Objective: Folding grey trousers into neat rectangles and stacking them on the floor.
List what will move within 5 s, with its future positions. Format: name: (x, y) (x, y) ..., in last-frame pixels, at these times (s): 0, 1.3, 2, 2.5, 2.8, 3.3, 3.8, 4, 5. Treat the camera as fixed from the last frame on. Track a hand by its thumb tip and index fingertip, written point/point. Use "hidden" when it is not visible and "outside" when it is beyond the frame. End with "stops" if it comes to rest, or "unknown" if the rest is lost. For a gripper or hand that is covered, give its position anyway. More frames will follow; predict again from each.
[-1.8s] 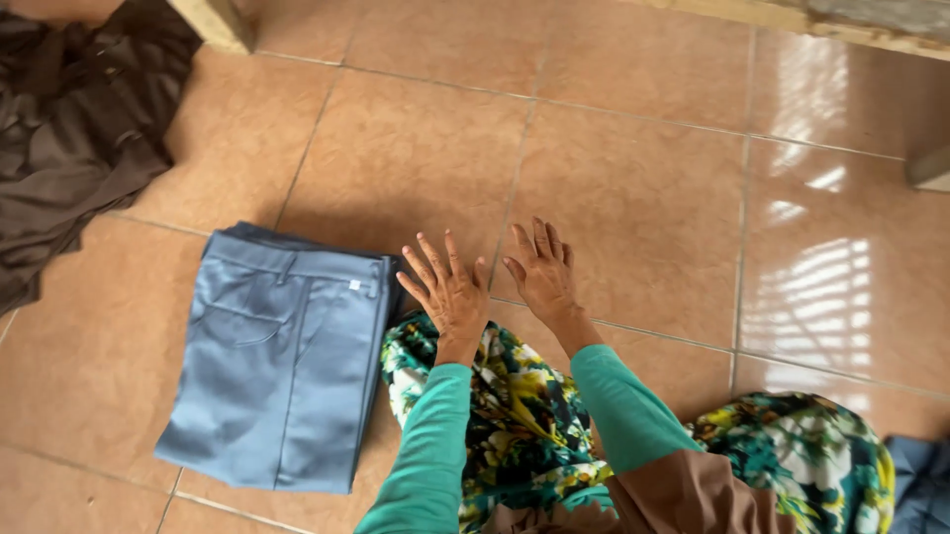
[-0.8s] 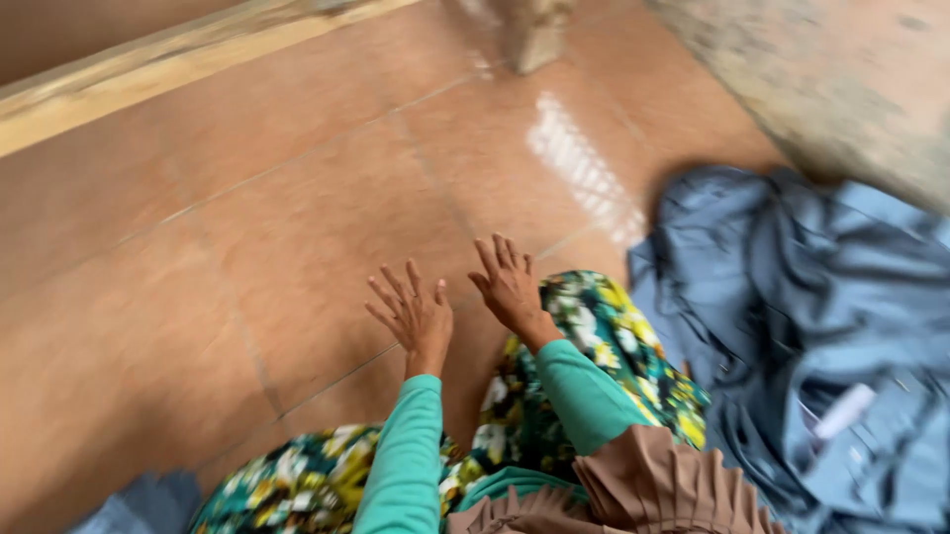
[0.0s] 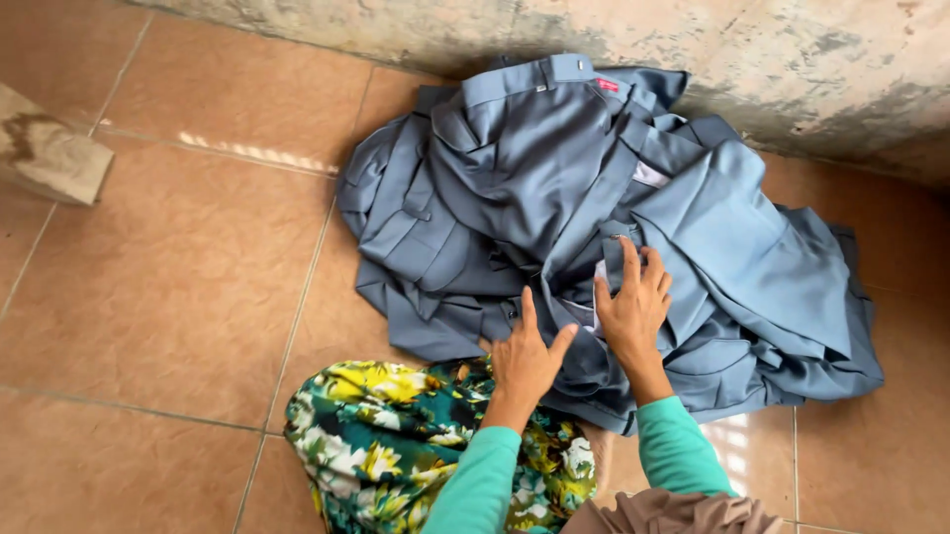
grey-blue trousers: (712, 260) (588, 273) (526, 287) (508, 290) (511, 297) (484, 304) (395, 286) (310, 307) outside
left hand: (572, 328)/(527, 289) (391, 296)/(385, 304) (399, 461)/(372, 456) (304, 380)/(307, 385) (296, 393)/(307, 398) (241, 362)/(198, 334) (173, 452)/(128, 452) (143, 519)/(94, 531) outside
right hand: (599, 284)/(624, 240) (528, 146)/(533, 149) (398, 212)/(389, 207) (392, 251)/(377, 245) (358, 407)/(350, 399) (380, 386)/(349, 368) (326, 347)/(307, 328) (259, 361)/(244, 359) outside

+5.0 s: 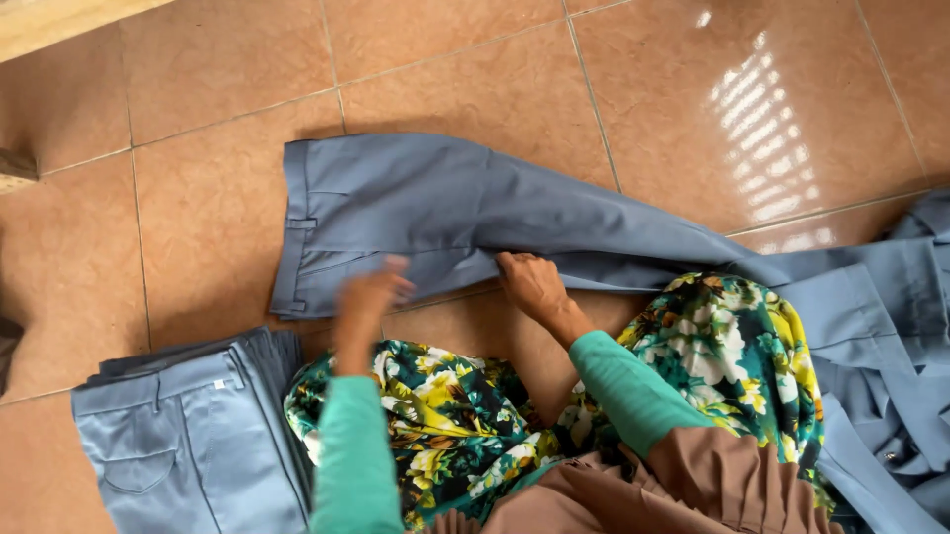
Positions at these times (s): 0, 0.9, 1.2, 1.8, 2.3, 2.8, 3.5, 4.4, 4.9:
grey-blue trousers: (520, 215) (394, 241) (393, 238) (391, 225) (399, 226) (402, 231) (383, 236) (396, 242) (421, 236)
left hand: (397, 259)/(412, 285) (293, 306)/(313, 320) (389, 289)/(398, 310) (351, 249)/(353, 258) (337, 252)/(339, 260) (395, 258)/(408, 270) (291, 273)/(303, 289) (444, 291)/(438, 272) (429, 173)/(436, 159)
right hand: (503, 273)/(503, 265) (545, 288)/(531, 281) (562, 270)/(548, 265) (601, 204)/(605, 216) (592, 265)/(572, 263) (628, 278)/(610, 266) (650, 256)/(612, 251) (618, 261)/(633, 253) (650, 190)/(653, 161)

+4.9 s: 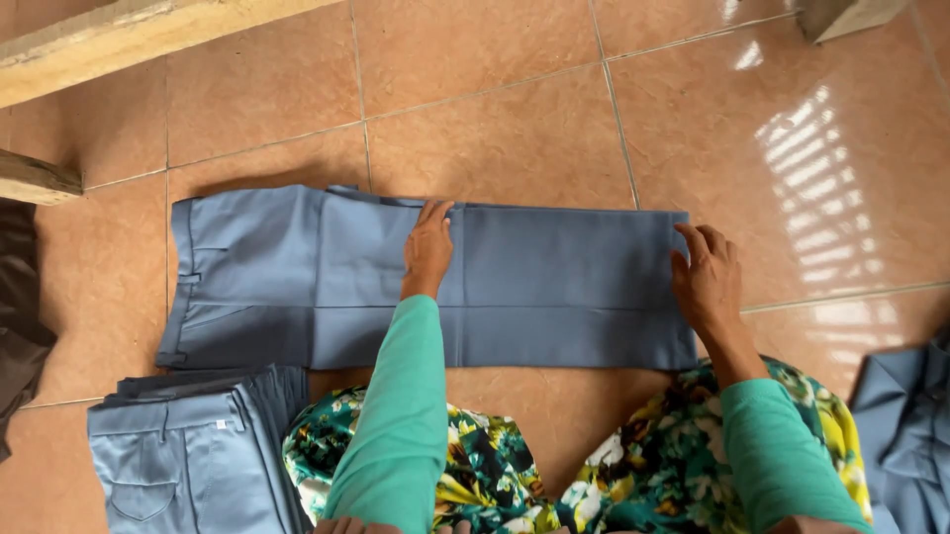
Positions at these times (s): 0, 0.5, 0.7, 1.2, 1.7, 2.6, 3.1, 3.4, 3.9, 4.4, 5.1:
grey-blue trousers: (430, 285) (449, 279) (451, 278) (459, 265) (447, 273) (450, 281) (596, 276) (528, 274) (470, 268) (464, 257) (460, 258)
left hand: (444, 219)/(452, 204) (450, 209)/(448, 208) (452, 203)/(447, 204) (559, 258)/(556, 227) (448, 252)/(427, 229) (497, 285)/(480, 265) (701, 295)/(682, 260) (572, 249)/(587, 251) (468, 290)/(441, 286) (552, 285)/(545, 247) (510, 275)/(498, 245)
right hand: (677, 256)/(681, 225) (671, 237)/(671, 214) (671, 236)/(670, 213) (592, 252)/(593, 217) (612, 251)/(620, 223) (653, 275)/(693, 236) (912, 287)/(879, 246) (677, 271)/(734, 185) (603, 262)/(606, 238) (554, 282)/(559, 248) (602, 261)/(612, 232)

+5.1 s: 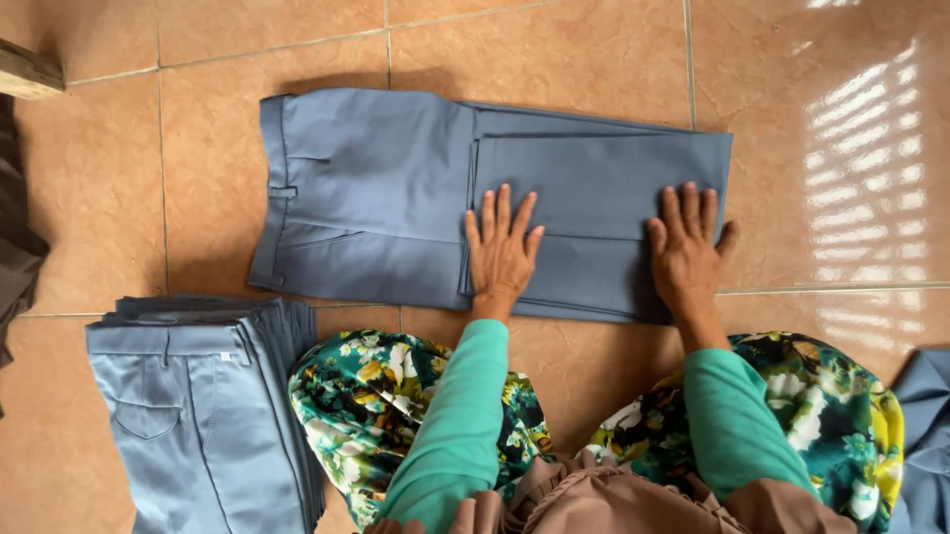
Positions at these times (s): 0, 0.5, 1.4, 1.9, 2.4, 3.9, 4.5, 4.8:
grey-blue trousers: (490, 205) (484, 216) (597, 235) (559, 239) (553, 237) (550, 242) (559, 270) (487, 316)
left hand: (542, 230)/(533, 194) (497, 269)/(482, 235) (474, 276)/(495, 240) (467, 247)/(450, 219) (540, 252)/(530, 212) (467, 267)/(424, 240) (486, 305)/(448, 302) (416, 351)/(419, 321)
right hand: (648, 224)/(663, 192) (680, 250)/(702, 223) (574, 287)/(588, 204) (645, 244)/(645, 217) (580, 250)/(585, 218) (645, 295)/(626, 242) (597, 382)/(611, 295) (594, 365)/(563, 308)

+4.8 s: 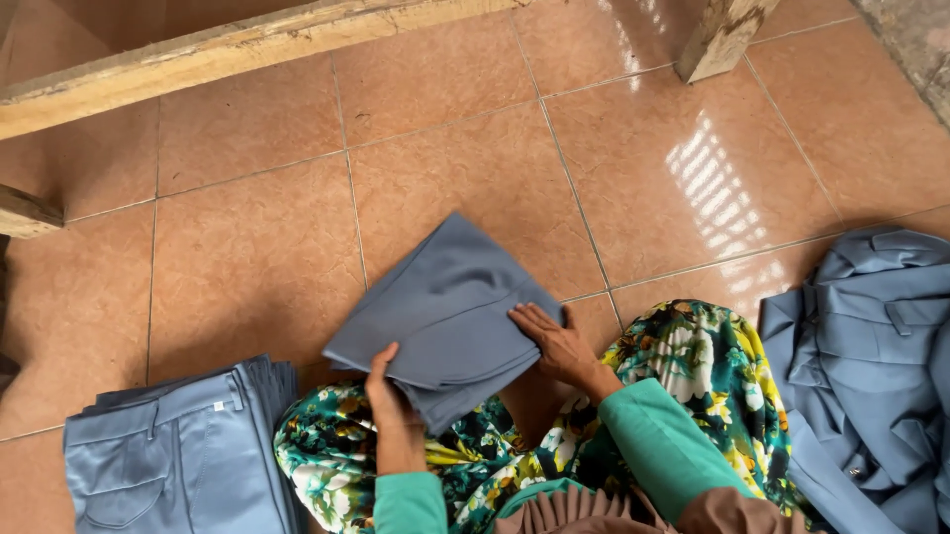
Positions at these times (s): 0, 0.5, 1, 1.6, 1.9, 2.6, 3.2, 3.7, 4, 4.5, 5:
grey-blue trousers: (448, 319) (469, 276) (470, 274) (474, 271) (475, 273) (472, 275) (470, 278) (480, 303) (390, 310) (162, 521) (178, 504)
left hand: (395, 329)/(394, 332) (478, 254)/(469, 244) (443, 331)/(443, 317) (392, 354)/(386, 347) (406, 358)/(393, 355) (375, 344)/(369, 341) (503, 348)/(501, 356) (461, 364)/(459, 369) (329, 399)/(320, 419) outside outside
right hand: (543, 354)/(509, 313) (527, 309)/(537, 300) (560, 324)/(565, 308) (564, 354)/(575, 348) (570, 355)/(575, 350) (566, 347)/(573, 341) (544, 345)/(555, 348) (563, 258)/(561, 251) (452, 219)/(458, 202) (220, 403)/(225, 373) (231, 410)/(236, 370)

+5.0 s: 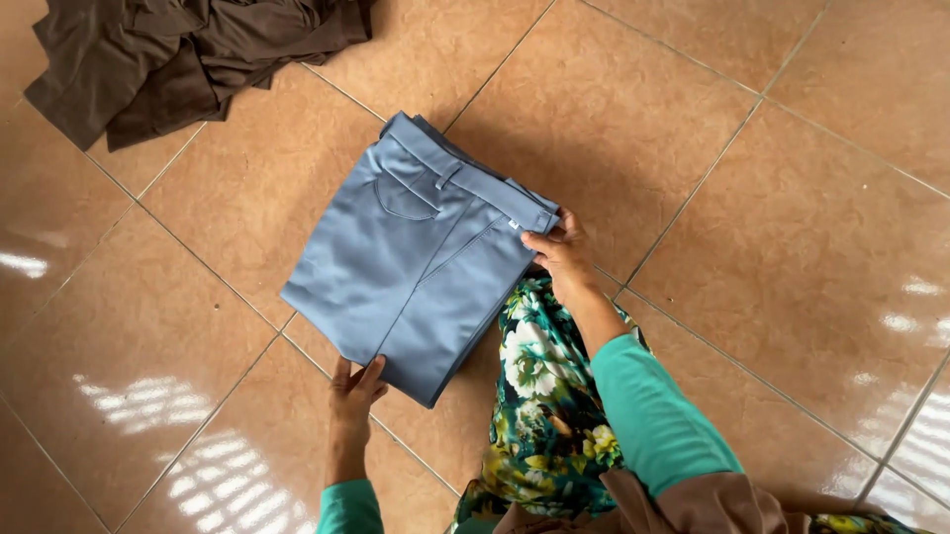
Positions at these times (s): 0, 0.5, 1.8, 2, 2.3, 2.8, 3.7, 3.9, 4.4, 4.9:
left hand: (379, 361)/(366, 345) (467, 270)/(447, 238) (740, 322)/(739, 292) (758, 338)/(756, 308) (863, 391)/(877, 359) outside outside outside outside outside
right hand: (523, 235)/(543, 205) (513, 243)/(520, 202) (759, 327)/(805, 302) (781, 344)/(828, 322) (882, 403)/(935, 391) outside outside outside outside outside

